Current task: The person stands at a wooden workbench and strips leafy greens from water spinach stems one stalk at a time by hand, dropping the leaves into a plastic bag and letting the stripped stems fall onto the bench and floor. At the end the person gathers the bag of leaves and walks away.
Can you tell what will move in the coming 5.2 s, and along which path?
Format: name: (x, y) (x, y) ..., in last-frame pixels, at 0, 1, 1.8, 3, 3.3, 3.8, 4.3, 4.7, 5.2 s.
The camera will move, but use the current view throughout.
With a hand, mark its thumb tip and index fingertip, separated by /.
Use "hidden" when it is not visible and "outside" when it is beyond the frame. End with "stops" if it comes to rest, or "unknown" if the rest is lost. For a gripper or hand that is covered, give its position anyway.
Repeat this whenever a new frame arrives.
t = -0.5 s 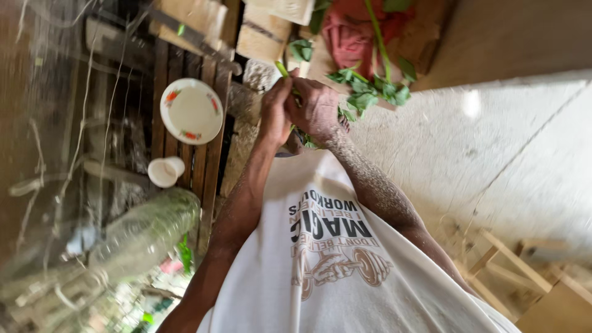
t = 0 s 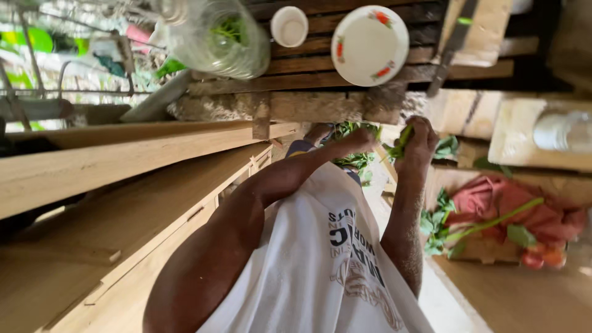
long water spinach stalk: (488, 223) (488, 223) (463, 236) (459, 115) (461, 102) (469, 122) (453, 123) (465, 129) (446, 134)
left hand: (390, 145)/(388, 139) (259, 45)/(238, 17) (234, 64)/(232, 55) (483, 105)/(476, 102) (481, 96)/(473, 94) (485, 130)/(471, 126) (474, 125)/(464, 119) (474, 132)/(461, 126) (466, 121)/(463, 117)
right hand: (417, 118)/(408, 118) (468, 112)/(474, 103) (491, 245)/(487, 235) (429, 193)/(432, 190) (439, 205)/(431, 201) (445, 175)/(449, 169) (443, 171)/(440, 168) (458, 168)/(464, 164) (449, 167)/(440, 159)

